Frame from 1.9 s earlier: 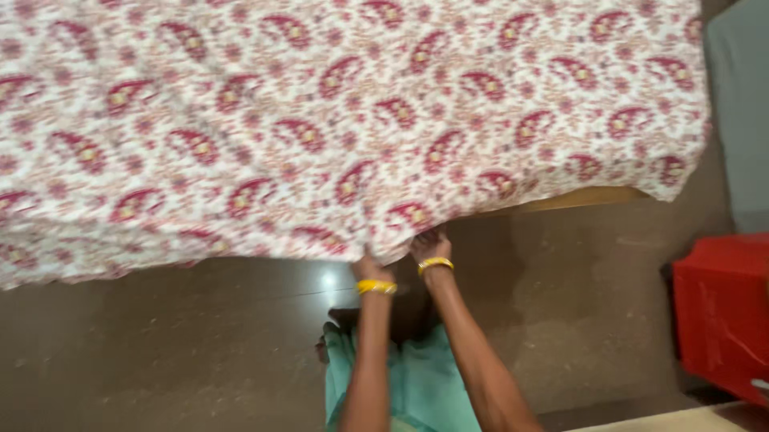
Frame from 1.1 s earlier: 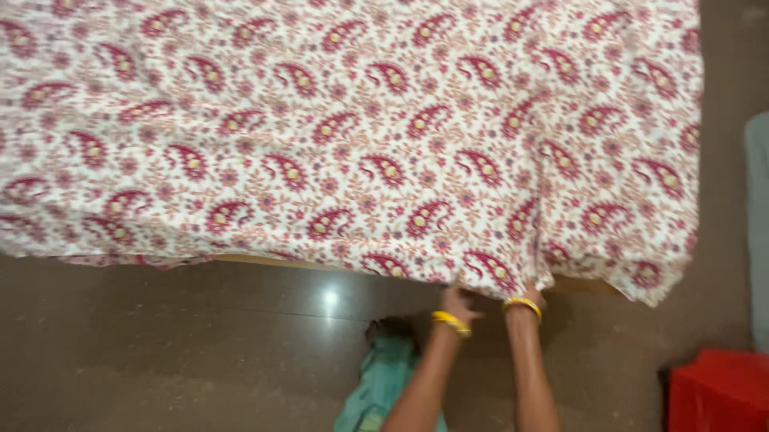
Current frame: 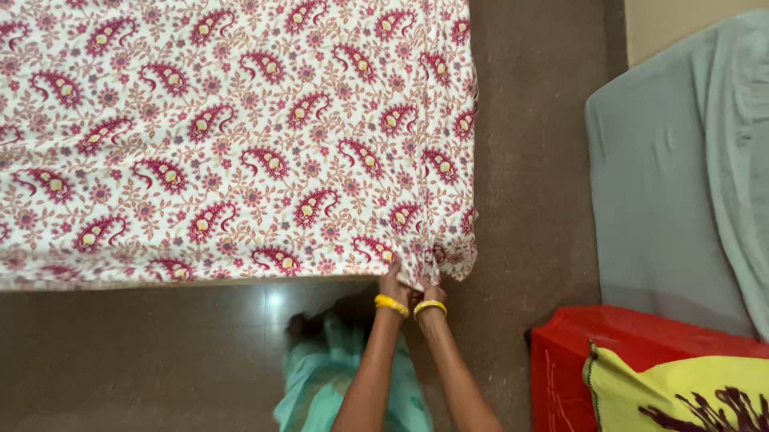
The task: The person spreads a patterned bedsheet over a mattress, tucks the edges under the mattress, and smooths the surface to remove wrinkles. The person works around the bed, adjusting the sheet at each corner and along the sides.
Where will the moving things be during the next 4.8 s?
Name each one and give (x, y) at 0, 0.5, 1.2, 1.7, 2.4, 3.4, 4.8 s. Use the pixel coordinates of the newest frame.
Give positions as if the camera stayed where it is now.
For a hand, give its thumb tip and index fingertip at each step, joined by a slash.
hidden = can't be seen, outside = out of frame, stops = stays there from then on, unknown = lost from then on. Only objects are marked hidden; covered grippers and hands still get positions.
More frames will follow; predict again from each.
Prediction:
white and pink paisley bedsheet: (240, 138) outside outside outside outside outside outside
left hand: (396, 254)/(403, 251) (198, 330)/(194, 328) (2, 391)/outside (19, 400)/(9, 405) (24, 420)/(9, 430) (174, 428)/outside (102, 396)/(90, 407)
right hand: (420, 269)/(416, 278) (250, 251)/(263, 248) (118, 241)/(139, 243) (123, 256)/(143, 252) (148, 254)/(161, 256) (118, 285)/(125, 288) (125, 341)/(130, 345)

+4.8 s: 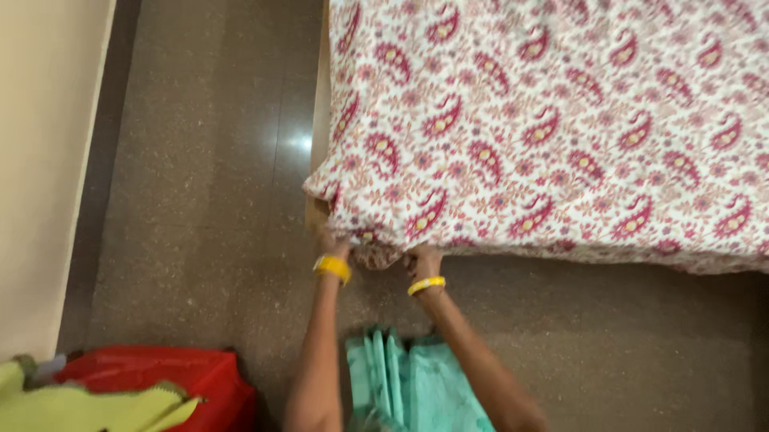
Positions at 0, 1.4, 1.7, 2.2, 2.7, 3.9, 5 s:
white and pink paisley bedsheet: (541, 126) (565, 138) (590, 125) (584, 115) (572, 124) (698, 138) (729, 127)
left hand: (347, 232)/(329, 218) (470, 230)/(449, 231) (464, 230)/(458, 232) (434, 229)/(402, 227) (549, 256)/(547, 203) (665, 253)/(667, 199) (745, 266)/(754, 219)
right hand: (413, 248)/(410, 254) (638, 239)/(626, 245) (631, 241)/(627, 248) (584, 246)/(576, 251) (618, 247)/(614, 257) (719, 260)/(710, 260) outside

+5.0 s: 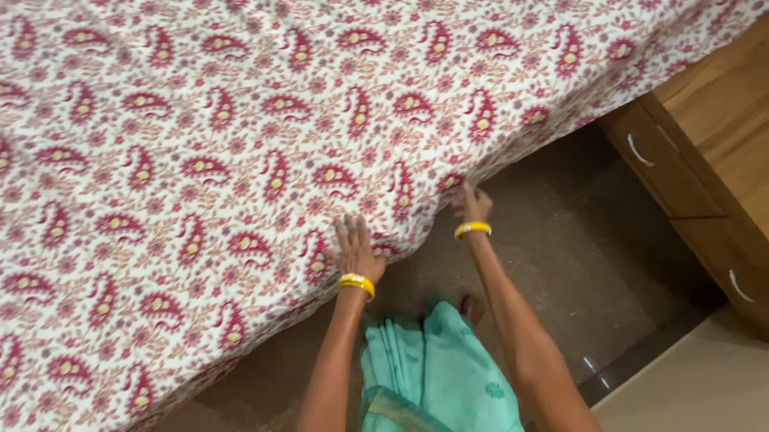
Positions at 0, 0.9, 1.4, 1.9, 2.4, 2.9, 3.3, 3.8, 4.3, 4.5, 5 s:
white and pink paisley bedsheet: (276, 156) (348, 109) (359, 96) (366, 81) (453, 41) (506, 13) outside outside outside outside outside
left hand: (388, 254)/(358, 215) (430, 229)/(396, 184) (429, 229)/(398, 183) (451, 206)/(414, 172) (572, 122)/(534, 89) (592, 110)/(553, 68) (600, 94)/(559, 51) (676, 23)/outside outside outside outside
right hand: (461, 186)/(459, 190) (488, 167)/(484, 175) (519, 141)/(512, 148) (542, 138)/(544, 145) (628, 66)/(622, 82) (672, 54)/(669, 62) outside/(708, 4) outside outside outside outside

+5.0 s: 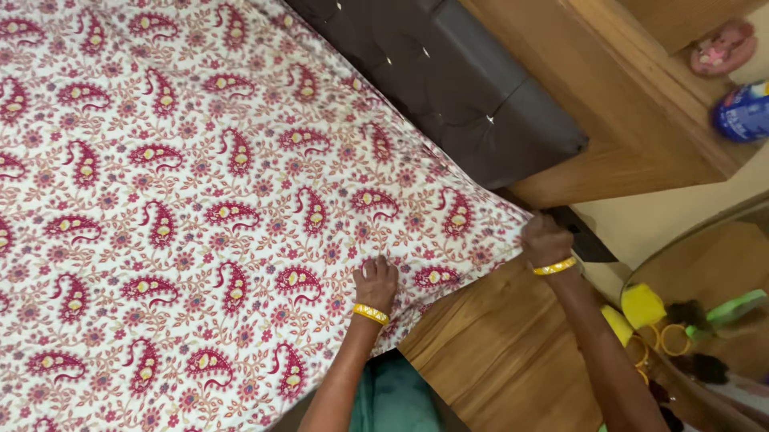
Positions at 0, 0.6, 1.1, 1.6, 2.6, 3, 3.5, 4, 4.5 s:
white and pink paisley bedsheet: (204, 210) (181, 249) (127, 293) (116, 282) (81, 201) (140, 151) (147, 157) (125, 134) (141, 136)
left hand: (392, 275)/(390, 266) (401, 285)/(400, 281) (333, 299)/(313, 279) (212, 305)/(182, 287) (174, 199)/(134, 178) (200, 127)/(181, 105) (228, 179)/(213, 157) (230, 184)/(218, 163) (228, 179)/(214, 157)
right hand: (522, 217)/(533, 220) (470, 211)/(477, 208) (415, 229)/(425, 218) (303, 199)/(307, 179) (228, 152)/(231, 137) (265, 96)/(272, 76) (272, 105)/(281, 85) (267, 92)/(282, 82) (278, 108)/(280, 87)

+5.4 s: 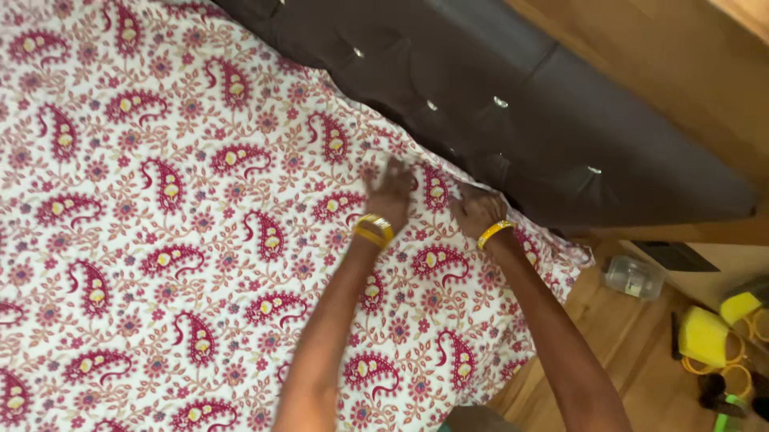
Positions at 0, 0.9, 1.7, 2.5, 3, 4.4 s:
white and pink paisley bedsheet: (240, 240) (278, 207) (249, 219) (192, 217) (176, 200) (179, 199)
left hand: (394, 204)/(402, 174) (432, 162)/(417, 159) (427, 174)/(420, 164) (352, 148)/(338, 115) (335, 118)/(329, 98) (353, 121)/(346, 108)
right hand: (450, 199)/(459, 187) (455, 188)/(456, 195) (453, 190)/(455, 198) (373, 176)/(373, 147) (351, 136)/(358, 116) (362, 141)/(365, 127)

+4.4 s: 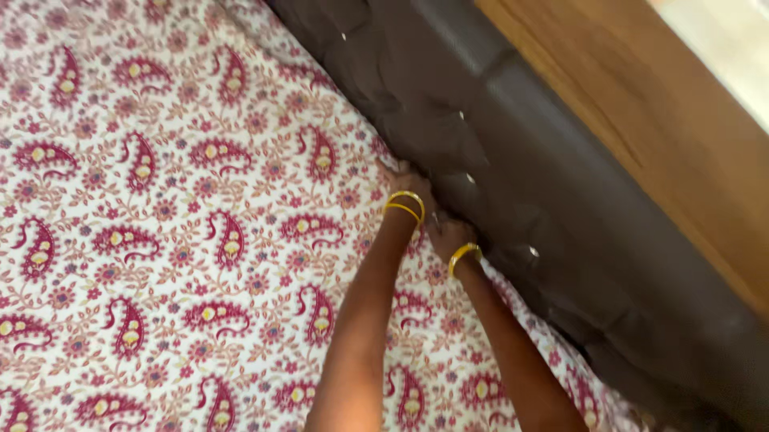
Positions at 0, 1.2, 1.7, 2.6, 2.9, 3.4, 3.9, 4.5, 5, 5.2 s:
white and pink paisley bedsheet: (234, 240) (245, 242) (263, 267) (201, 238) (141, 210) (98, 183) (122, 201) (137, 202) (130, 215) (132, 211)
left hand: (426, 200)/(420, 182) (431, 201)/(422, 193) (435, 220)/(434, 197) (313, 197)/(277, 165) (309, 198)/(274, 169) (312, 205)/(282, 178) (314, 206)/(284, 179) (314, 204)/(283, 176) (313, 196)/(286, 165) (288, 149)/(245, 120)
right hand: (428, 220)/(434, 204) (434, 222)/(441, 218) (442, 236)/(451, 216) (454, 241)/(459, 223) (379, 191)/(378, 167) (312, 70)/(307, 57) (312, 64)/(316, 67) (314, 84)/(322, 56) (297, 71)/(315, 44) (308, 73)/(322, 49)

